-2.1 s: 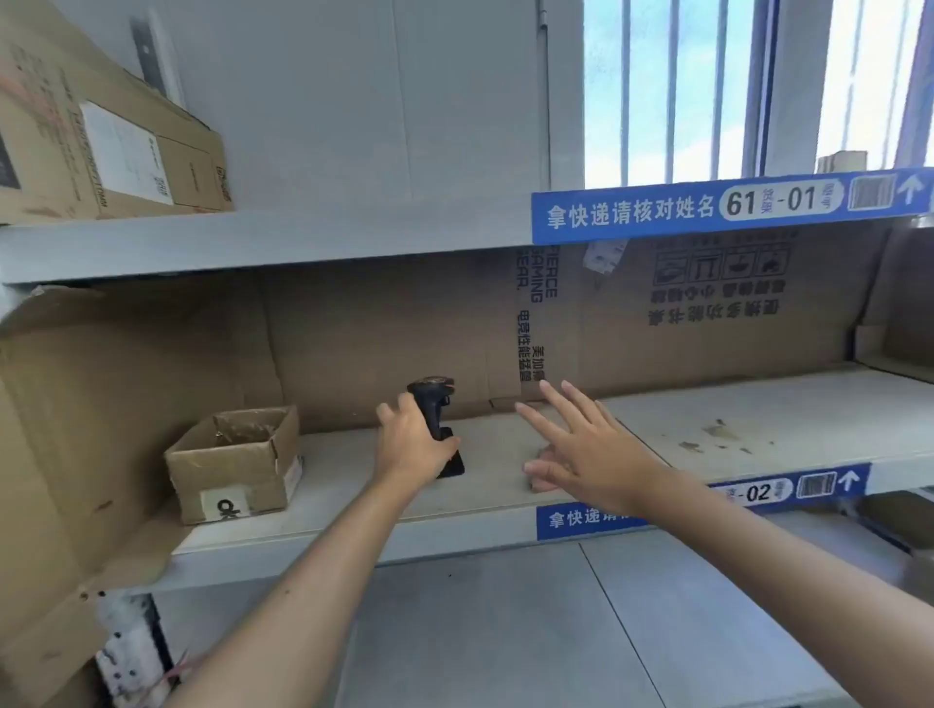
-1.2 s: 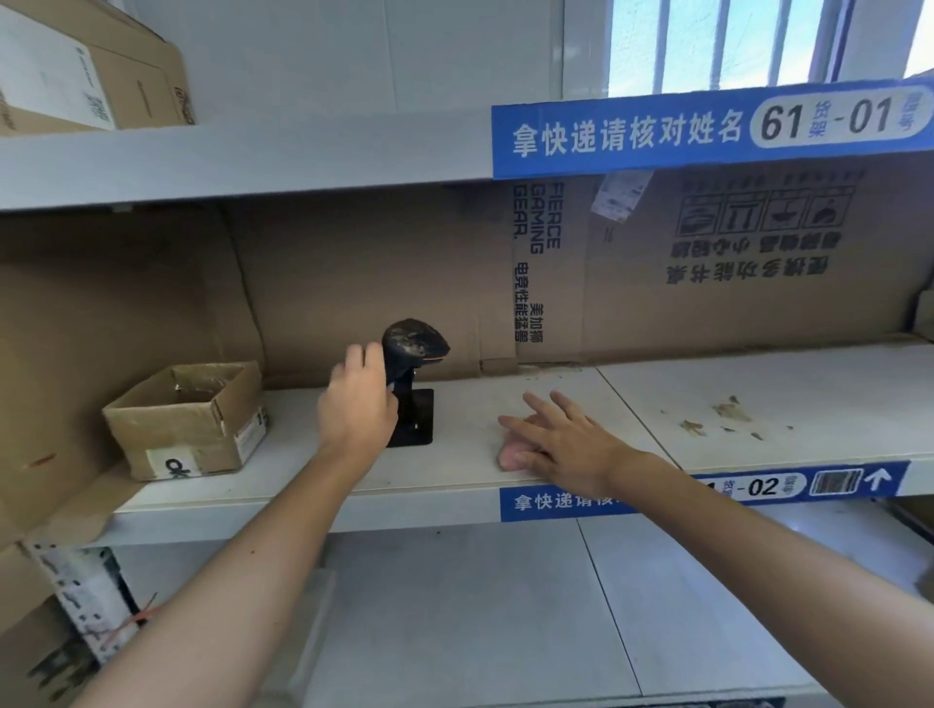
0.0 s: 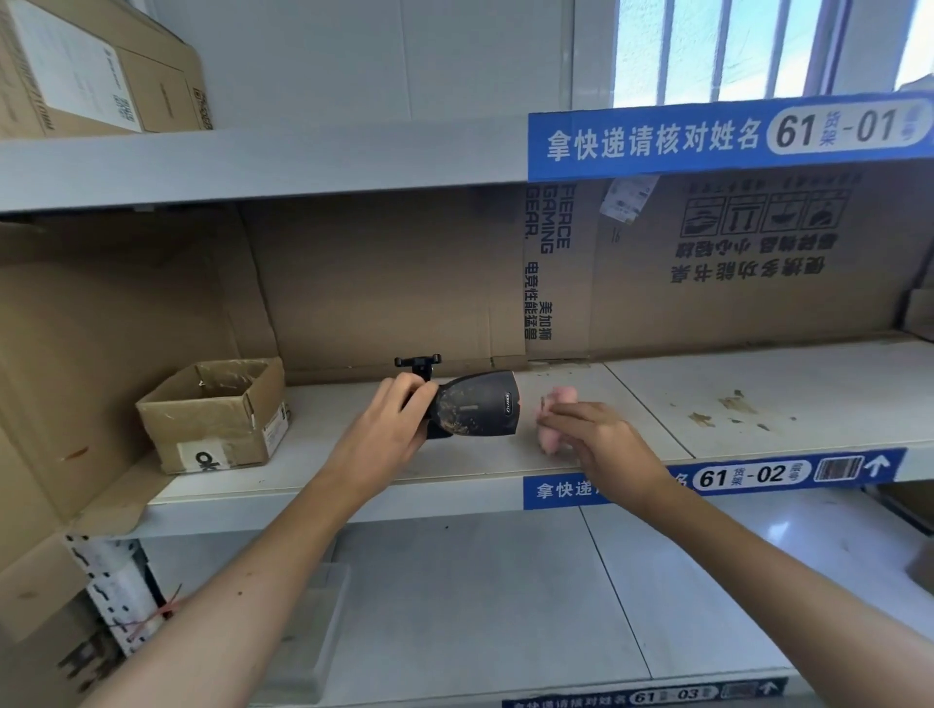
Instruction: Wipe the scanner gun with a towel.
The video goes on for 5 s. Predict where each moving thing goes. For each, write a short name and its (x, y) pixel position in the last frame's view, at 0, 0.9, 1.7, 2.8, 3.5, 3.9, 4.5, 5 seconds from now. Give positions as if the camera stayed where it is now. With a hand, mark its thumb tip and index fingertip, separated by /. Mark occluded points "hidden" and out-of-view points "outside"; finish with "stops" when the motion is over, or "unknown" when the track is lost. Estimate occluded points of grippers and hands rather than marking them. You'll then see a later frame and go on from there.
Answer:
black and orange scanner gun: (468, 404) (484, 397) (505, 413) (521, 411) (514, 400) (526, 402) (514, 389) (486, 393)
pink towel: (555, 418) (533, 365) (542, 366) (588, 374) (566, 369) (585, 363) (581, 382) (538, 369)
left hand: (420, 429)/(429, 392) (435, 408)/(447, 386) (439, 414)/(464, 398) (452, 416)/(471, 400) (458, 420)/(475, 397) (464, 419)/(482, 398) (460, 418)/(476, 391) (479, 415)/(486, 392)
right hand: (578, 448)/(542, 420) (566, 405)/(529, 359) (583, 412)/(533, 360) (608, 421)/(579, 360) (607, 410)/(563, 355) (604, 405)/(582, 352) (625, 433)/(575, 379) (594, 412)/(529, 373)

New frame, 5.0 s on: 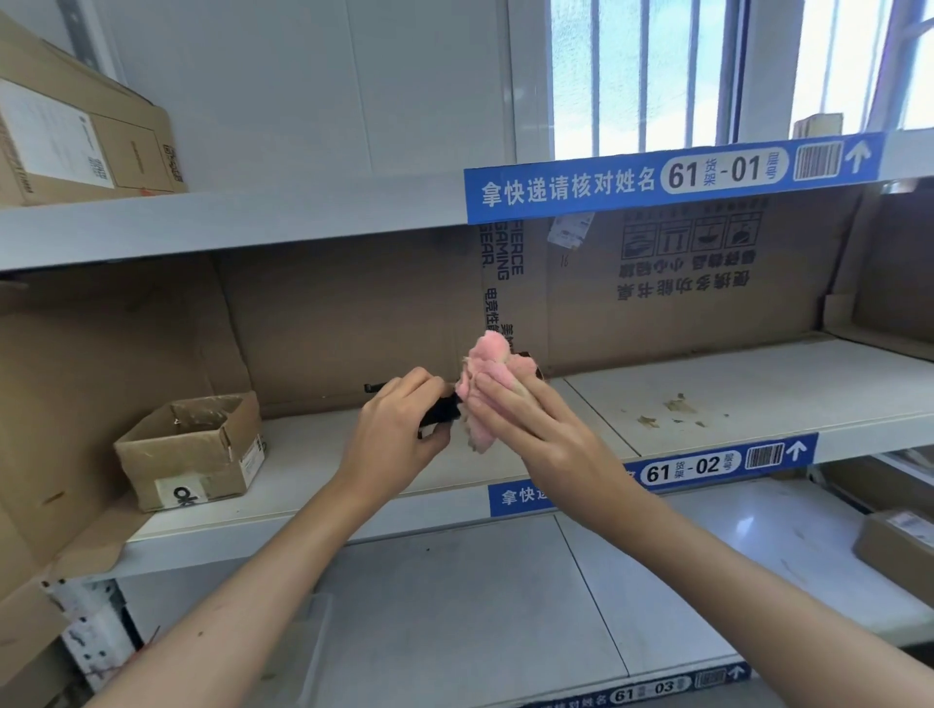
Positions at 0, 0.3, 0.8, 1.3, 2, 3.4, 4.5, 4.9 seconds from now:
black and orange scanner gun: (445, 409) (466, 393) (443, 403) (466, 388) (417, 423) (336, 422) (324, 413) (329, 414)
pink towel: (487, 384) (521, 387) (486, 373) (536, 382) (444, 370) (409, 368) (383, 349) (389, 357)
left hand: (440, 429)/(445, 408) (429, 426)/(435, 400) (432, 429)/(434, 405) (429, 424)/(429, 402) (432, 442)/(421, 421) (342, 457)/(326, 433) (326, 445)/(319, 429) (325, 450)/(328, 429)
right hand: (539, 418)/(479, 387) (564, 422)/(513, 386) (523, 403)/(486, 376) (570, 419)/(529, 379) (468, 414)/(436, 391) (439, 401)/(401, 376) (428, 384)/(373, 355) (427, 386)/(390, 366)

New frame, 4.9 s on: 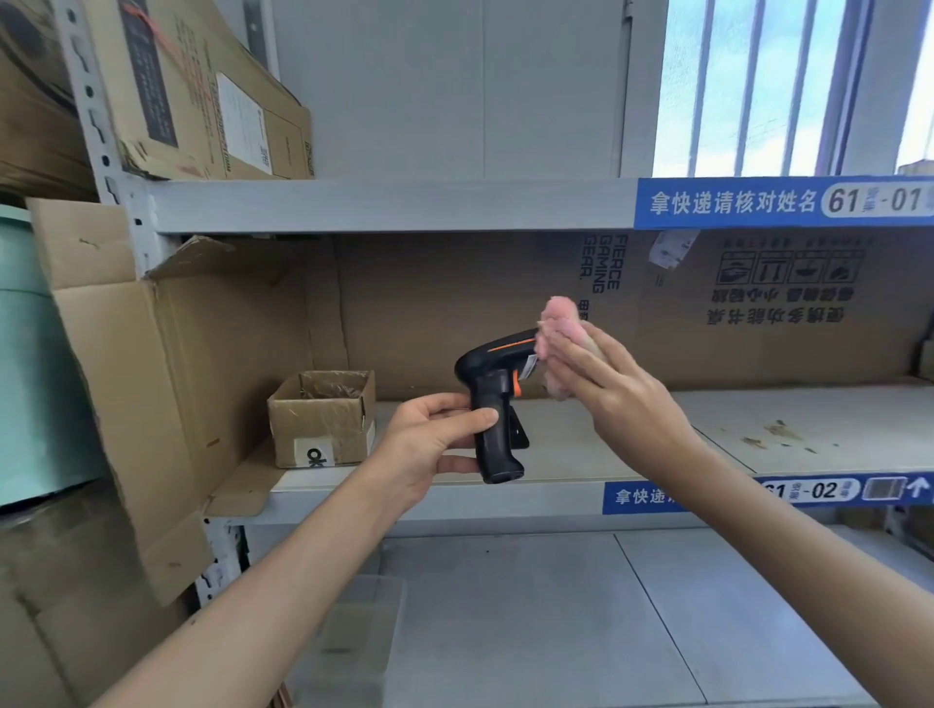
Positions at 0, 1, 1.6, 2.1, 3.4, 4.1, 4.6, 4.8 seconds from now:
black and orange scanner gun: (492, 390) (480, 374) (491, 359) (497, 384) (507, 408) (526, 414) (508, 390) (518, 397)
pink towel: (559, 342) (506, 420) (507, 392) (551, 415) (545, 428) (572, 419) (526, 427) (584, 396)
left hand: (492, 421)/(483, 405) (470, 364)/(495, 382) (488, 367)/(510, 378) (489, 362)/(480, 373) (515, 459)/(534, 384) (525, 447)/(537, 373) (495, 418)/(509, 360) (500, 420)/(508, 362)
right hand: (598, 372)/(555, 351) (552, 447)/(498, 432) (532, 428)/(492, 399) (577, 433)/(539, 409) (578, 446)/(543, 415) (581, 432)/(569, 386) (546, 453)/(519, 421) (592, 428)/(581, 383)

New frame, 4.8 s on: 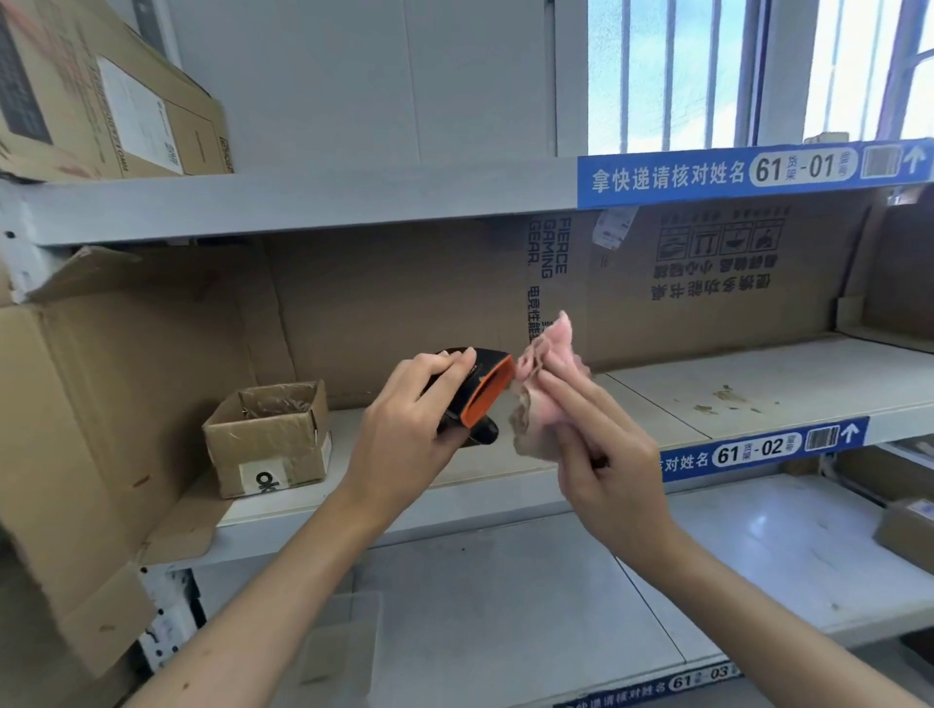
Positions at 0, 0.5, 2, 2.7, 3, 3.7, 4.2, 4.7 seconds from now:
black and orange scanner gun: (479, 393) (461, 414) (589, 357) (623, 348) (613, 358) (610, 369) (637, 381) (627, 399)
pink towel: (546, 384) (501, 400) (654, 365) (637, 385) (637, 417) (673, 440) (655, 439) (679, 387)
left hand: (462, 418)/(465, 357) (464, 408)/(474, 380) (587, 388)/(583, 333) (631, 374)/(617, 318) (597, 373)/(598, 314) (605, 377)/(591, 330) (628, 396)/(627, 344) (648, 406)/(646, 379)
right hand: (557, 416)/(542, 370) (523, 431)/(492, 405) (672, 397)/(651, 361) (660, 426)/(633, 379) (679, 463)/(643, 411) (710, 476)/(670, 430) (702, 485)/(659, 432) (705, 422)/(676, 382)

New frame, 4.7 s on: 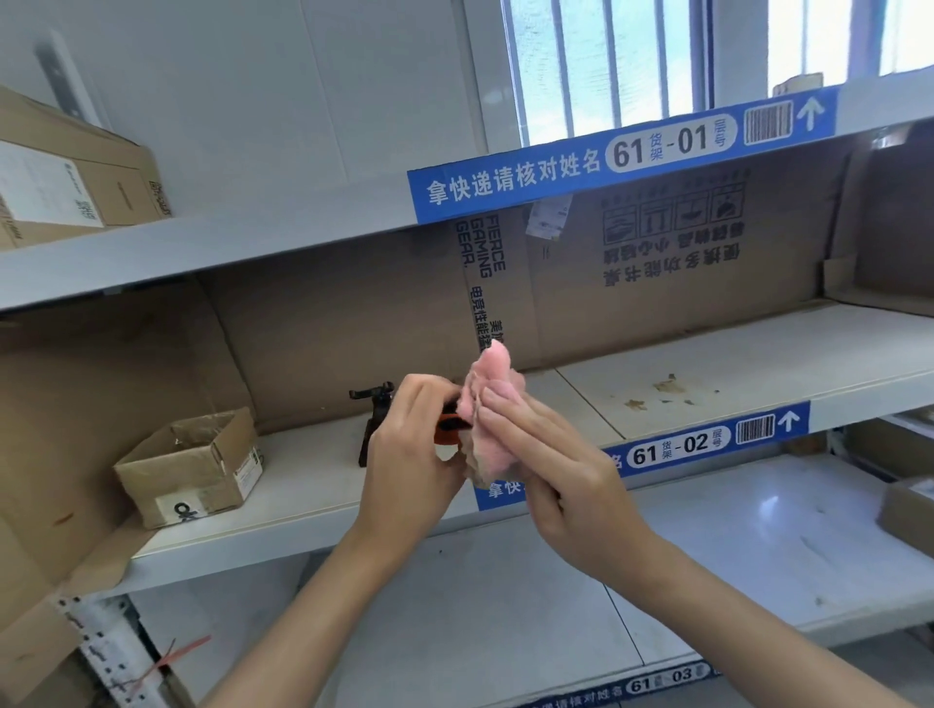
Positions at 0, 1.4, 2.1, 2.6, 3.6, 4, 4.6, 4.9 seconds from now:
black and orange scanner gun: (450, 423) (488, 439) (509, 432) (500, 421) (508, 401) (510, 399) (508, 404) (506, 411)
pink towel: (490, 409) (532, 414) (553, 413) (544, 413) (562, 407) (572, 468) (554, 435) (541, 433)
left hand: (478, 427)/(465, 402) (443, 463)/(441, 427) (471, 459)/(458, 427) (473, 444)/(458, 418) (483, 420)/(461, 395) (477, 417)/(471, 382) (486, 424)/(475, 397) (490, 438)/(496, 390)
right hand: (517, 445)/(487, 404) (547, 448)/(529, 405) (573, 442)/(550, 399) (575, 451)/(537, 418) (595, 438)/(556, 405) (623, 521)/(565, 471) (580, 475)/(543, 429) (561, 467)/(531, 426)

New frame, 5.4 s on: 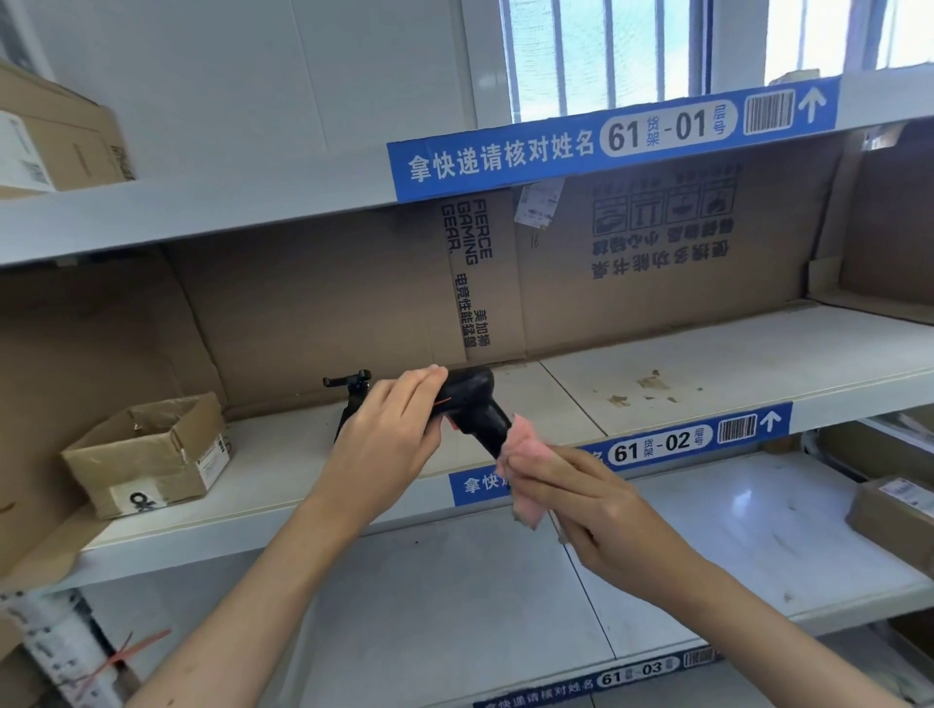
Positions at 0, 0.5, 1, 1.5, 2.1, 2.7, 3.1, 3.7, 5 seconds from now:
black and orange scanner gun: (470, 400) (465, 384) (495, 392) (498, 398) (502, 400) (517, 406) (507, 416) (491, 413) (482, 415)
pink towel: (522, 466) (504, 404) (529, 421) (558, 473) (569, 461) (552, 433) (585, 490) (578, 491) (553, 452)
left hand: (434, 420)/(437, 375) (436, 415)/(436, 370) (479, 416)/(497, 351) (459, 415)/(490, 362) (464, 420)/(487, 367) (486, 422)/(526, 367) (468, 426)/(504, 379) (446, 425)/(480, 372) (451, 443)/(476, 379)
right hand: (556, 507)/(510, 467) (507, 447)/(497, 381) (543, 449)/(521, 408) (580, 490)/(552, 464) (594, 488)/(562, 449) (560, 462)/(549, 404) (589, 507)/(575, 471) (606, 525)/(563, 482) (576, 484)/(544, 435)

